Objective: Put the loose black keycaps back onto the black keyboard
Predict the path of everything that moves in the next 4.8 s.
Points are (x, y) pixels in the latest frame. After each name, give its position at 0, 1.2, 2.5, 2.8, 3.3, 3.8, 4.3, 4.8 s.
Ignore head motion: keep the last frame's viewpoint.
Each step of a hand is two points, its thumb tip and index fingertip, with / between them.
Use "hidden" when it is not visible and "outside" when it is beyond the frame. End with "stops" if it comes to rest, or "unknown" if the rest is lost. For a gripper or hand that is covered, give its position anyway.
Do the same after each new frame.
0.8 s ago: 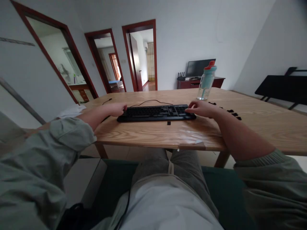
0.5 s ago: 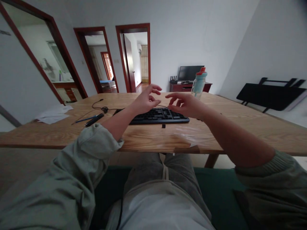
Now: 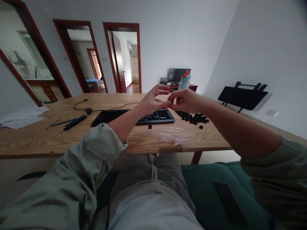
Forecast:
left hand: (171, 102)/(168, 90) (142, 109)/(145, 108) (160, 114)/(162, 111) (158, 114)/(160, 109) (162, 116)/(165, 114) (166, 116)/(169, 114) (163, 113)/(167, 105) (143, 107)/(145, 105)
right hand: (169, 105)/(168, 104) (196, 123)/(200, 122) (160, 113)/(160, 111) (163, 108)/(162, 107) (165, 116)/(164, 116) (166, 118)/(167, 117) (170, 111)/(171, 110) (175, 114)/(175, 115)

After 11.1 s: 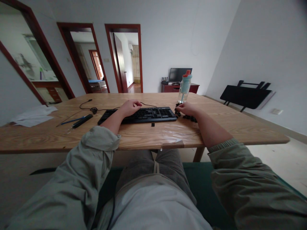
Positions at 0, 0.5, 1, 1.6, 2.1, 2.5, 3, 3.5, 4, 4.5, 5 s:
black keycap: hidden hidden hidden hidden hidden hidden hidden hidden hidden (181, 110) (178, 103)
right hand: (176, 109)/(179, 113) (176, 111)/(178, 114) (177, 109)/(180, 113) (181, 113)/(177, 111) (179, 103)/(177, 105) (178, 103)/(177, 105) (179, 109)/(179, 110) (182, 111)/(181, 111) (182, 111)/(182, 112) (181, 112)/(182, 113) (179, 101)/(176, 104)

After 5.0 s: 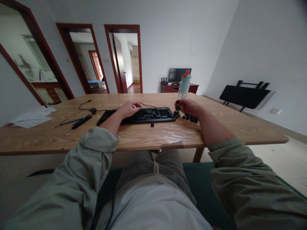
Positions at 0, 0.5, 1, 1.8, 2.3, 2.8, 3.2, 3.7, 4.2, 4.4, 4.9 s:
right hand: (179, 101)/(176, 105) (178, 104)/(177, 104) (178, 108)/(181, 112) (181, 118)/(183, 117) (180, 118)/(184, 119) (183, 116)/(184, 117) (188, 119)/(187, 119) (185, 116)/(184, 116) (184, 109)/(182, 110) (185, 112)/(184, 113) (183, 118)/(182, 118)

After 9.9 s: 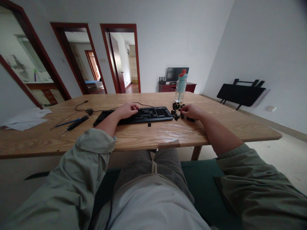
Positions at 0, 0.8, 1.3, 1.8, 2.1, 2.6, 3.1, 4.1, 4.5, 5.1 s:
right hand: (181, 113)/(180, 114) (181, 114)/(182, 113) (181, 113)/(184, 116) (181, 113)/(180, 113) (182, 112)/(180, 112) (181, 111)/(181, 111) (185, 115)/(185, 116) (182, 113)/(185, 117) (187, 112)/(189, 113) (185, 115)/(188, 115)

